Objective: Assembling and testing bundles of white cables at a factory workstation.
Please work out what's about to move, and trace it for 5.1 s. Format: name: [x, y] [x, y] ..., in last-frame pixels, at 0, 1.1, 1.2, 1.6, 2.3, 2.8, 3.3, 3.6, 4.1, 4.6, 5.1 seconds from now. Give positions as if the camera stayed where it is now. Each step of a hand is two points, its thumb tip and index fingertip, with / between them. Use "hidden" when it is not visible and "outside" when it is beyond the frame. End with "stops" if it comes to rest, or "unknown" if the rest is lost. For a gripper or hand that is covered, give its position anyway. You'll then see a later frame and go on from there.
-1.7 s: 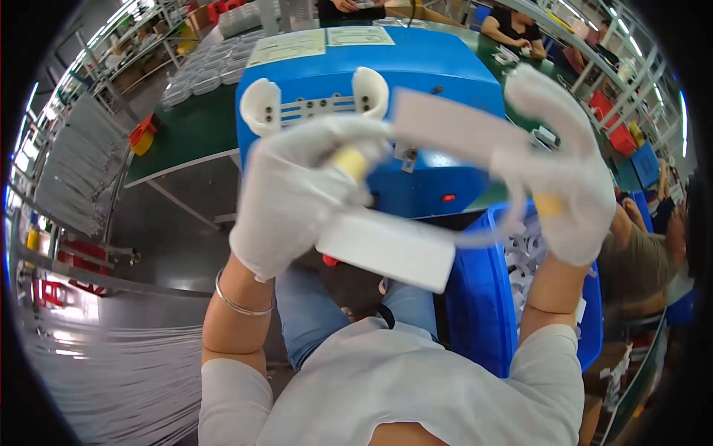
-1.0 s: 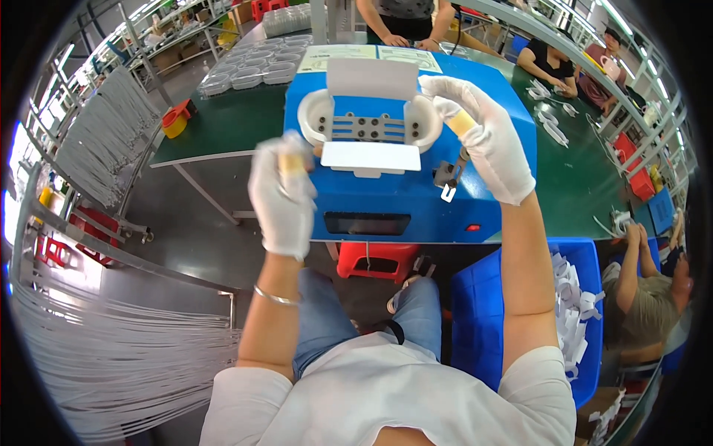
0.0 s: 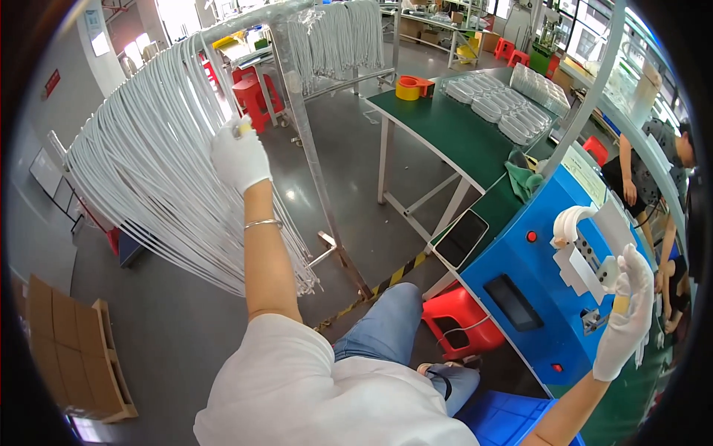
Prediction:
white cable: [236, 125] [549, 331] [569, 333] [579, 376] [506, 363] [515, 361] [506, 356] [510, 375] [551, 401] [543, 424] [604, 366]
left hand: [247, 120]/[225, 119] [456, 263]/[456, 255] [384, 191]/[375, 204] [566, 338]/[556, 353] [550, 223]/[547, 224] [552, 220]/[552, 219] [552, 230]/[551, 225] [546, 234]/[546, 209] [492, 313]/[496, 311] [463, 398]/[473, 396] [434, 375]/[436, 373]
right hand: [623, 280]/[630, 254] [570, 367]/[553, 363] [589, 395]/[580, 378] [603, 411]/[611, 386] [595, 372]/[594, 374] [603, 366]/[602, 368] [630, 359]/[626, 360] [631, 343]/[628, 344] [632, 372]/[627, 374] [620, 376]/[612, 383] [613, 375]/[596, 390]

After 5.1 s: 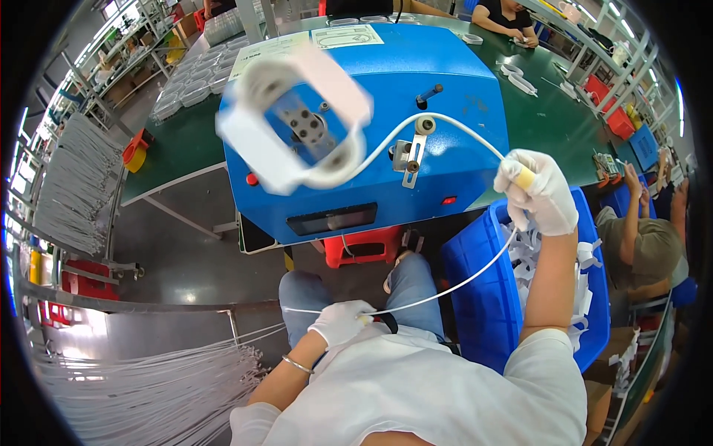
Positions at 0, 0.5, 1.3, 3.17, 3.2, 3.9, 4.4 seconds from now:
white cardboard cable sleeve: [261, 149] [261, 149] [261, 149] [307, 160] [305, 162] [307, 152] [388, 29]
white cable: [490, 151] [428, 115] [355, 106] [350, 130] [350, 134] [233, 128] [448, 100]
left hand: [369, 316]/[370, 310] [395, 318]/[409, 295] [234, 92]/[249, 80] [252, 100]/[247, 81] [230, 105]/[222, 83] [306, 163]/[322, 130] [369, 275]/[319, 130]
right hand: [506, 158]/[505, 187] [480, 147]/[479, 162] [342, 46]/[322, 26] [293, 79]/[310, 77] [304, 73]/[314, 72] [328, 92]/[313, 78] [447, 8]/[434, 17]

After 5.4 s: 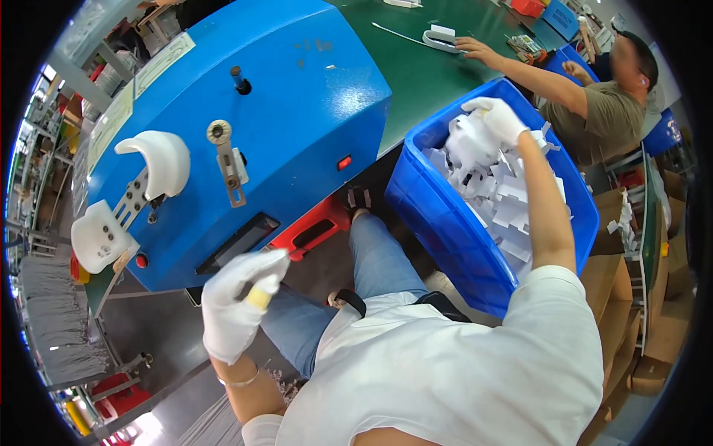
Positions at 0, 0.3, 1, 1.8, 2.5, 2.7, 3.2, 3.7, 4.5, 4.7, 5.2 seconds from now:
white cardboard cable sleeve: [470, 139] [411, 213] [132, 250] stops
white cable: hidden hidden hidden hidden outside [140, 397] [192, 384] [214, 266] [287, 333] [296, 334] [311, 294]
left hand: [282, 278]/[278, 251] [344, 202]/[340, 157] [92, 223]/[87, 202] [166, 261]/[168, 249] outside/[123, 443] [164, 378]/[172, 366] [229, 380]/[188, 333] [188, 400]/[206, 382] [108, 247]/[114, 244] [123, 241]/[122, 240] [123, 293]/[83, 289]
right hand: [479, 122]/[467, 116] [363, 127]/[333, 104] [138, 151]/[150, 110] [148, 119]/[124, 89] [231, 290]/[212, 285] [180, 361]/[150, 332] [241, 335]/[241, 335] [389, 165]/[374, 152] [362, 122]/[364, 129] [385, 95]/[386, 105] [361, 15]/[361, 22]

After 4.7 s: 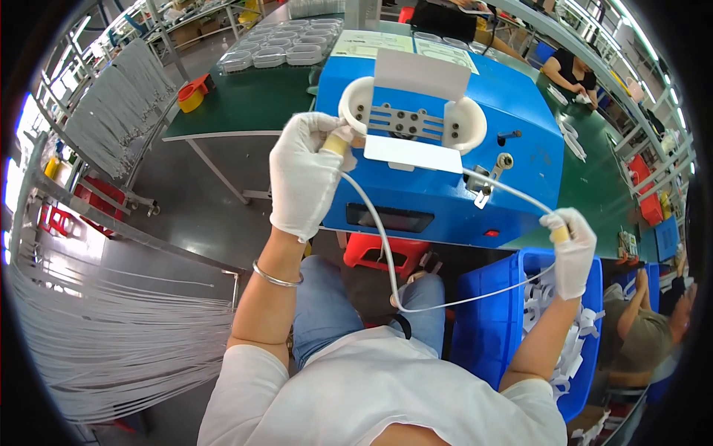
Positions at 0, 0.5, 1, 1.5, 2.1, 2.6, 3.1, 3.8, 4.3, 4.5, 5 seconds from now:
white cable: [403, 309] [439, 290] [514, 328] [509, 274] [549, 187] [489, 150] [471, 145] [477, 133] [395, 219] [311, 165] [451, 127]
left hand: [348, 128]/[342, 126] [293, 154]/[263, 110] [355, 299]/[365, 282] [385, 317]/[394, 300] [408, 319]/[414, 310] [425, 302]/[442, 281] [413, 208]/[427, 191] outside [262, 120]/[268, 136] [252, 20]/[290, 2] outside
right hand: [556, 214]/[551, 220] [569, 155]/[565, 158] [587, 198]/[584, 204] [557, 192]/[553, 201] [565, 196]/[558, 210] [539, 161]/[538, 162] [548, 121]/[553, 124] [484, 43]/[476, 32] [470, 278]/[458, 270] [478, 85]/[465, 79] [468, 68]/[453, 78]

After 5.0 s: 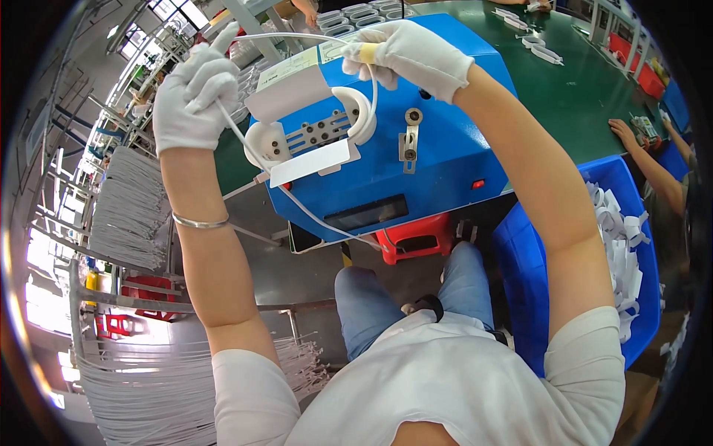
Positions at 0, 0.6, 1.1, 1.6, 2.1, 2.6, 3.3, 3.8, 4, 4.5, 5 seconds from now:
white cable: [365, 111] [224, 166] [315, 156] [408, 111] [257, 141] [267, 163] [399, 112] [258, 147] [256, 150] [298, 107] [357, 126]
left hand: [198, 49]/[235, 29] [225, 214]/[233, 208] [381, 222]/[397, 214] [248, 81]/[258, 78] [244, 117]/[256, 106] [316, 213]/[336, 207] [265, 100]/[292, 79] [254, 106]/[265, 94] [244, 124]/[255, 114] [282, 120]/[279, 105] [273, 112]/[269, 77]
right hand: [344, 53]/[345, 67] [413, 133]/[403, 150] [426, 247]/[420, 264] [438, 28]/[448, 28] [296, 9]/outside [396, 217]/[389, 196] [419, 32]/[415, 26] [313, 48]/[294, 39] [345, 93]/[313, 84] [351, 87]/[329, 77] [300, 91]/[298, 92]

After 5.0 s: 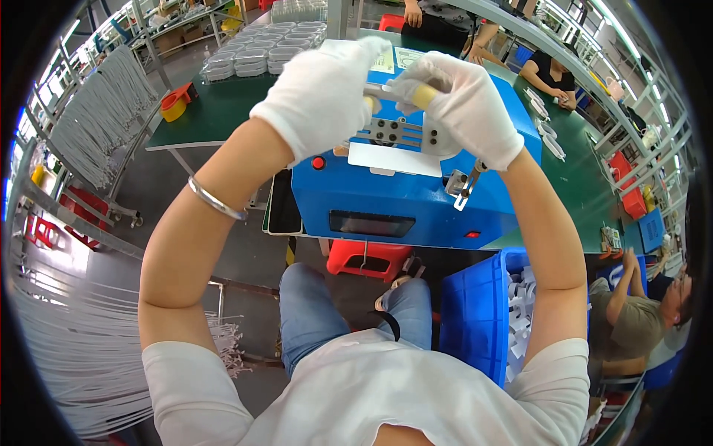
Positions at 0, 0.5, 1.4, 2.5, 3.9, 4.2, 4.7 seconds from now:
white cardboard cable sleeve: [394, 159] [391, 160] [398, 155] hidden [573, 183] hidden hidden
white cable: [443, 147] [379, 90] [336, 108] hidden [565, 189] hidden hidden
white cardboard cable sleeve: hidden hidden hidden hidden [409, 175] [393, 160] [395, 162]
left hand: [359, 85]/[379, 52] [362, 96]/[376, 75] [318, 136]/[315, 104] [352, 275]/[346, 250] [361, 97]/[368, 85] [340, 99]/[335, 80] [365, 161]/[376, 160]
right hand: [406, 85]/[395, 83] [421, 96]/[408, 89] [424, 112]/[406, 91] [521, 303]/[520, 288] [490, 198]/[487, 182] [461, 124]/[457, 107] [427, 94]/[424, 82]

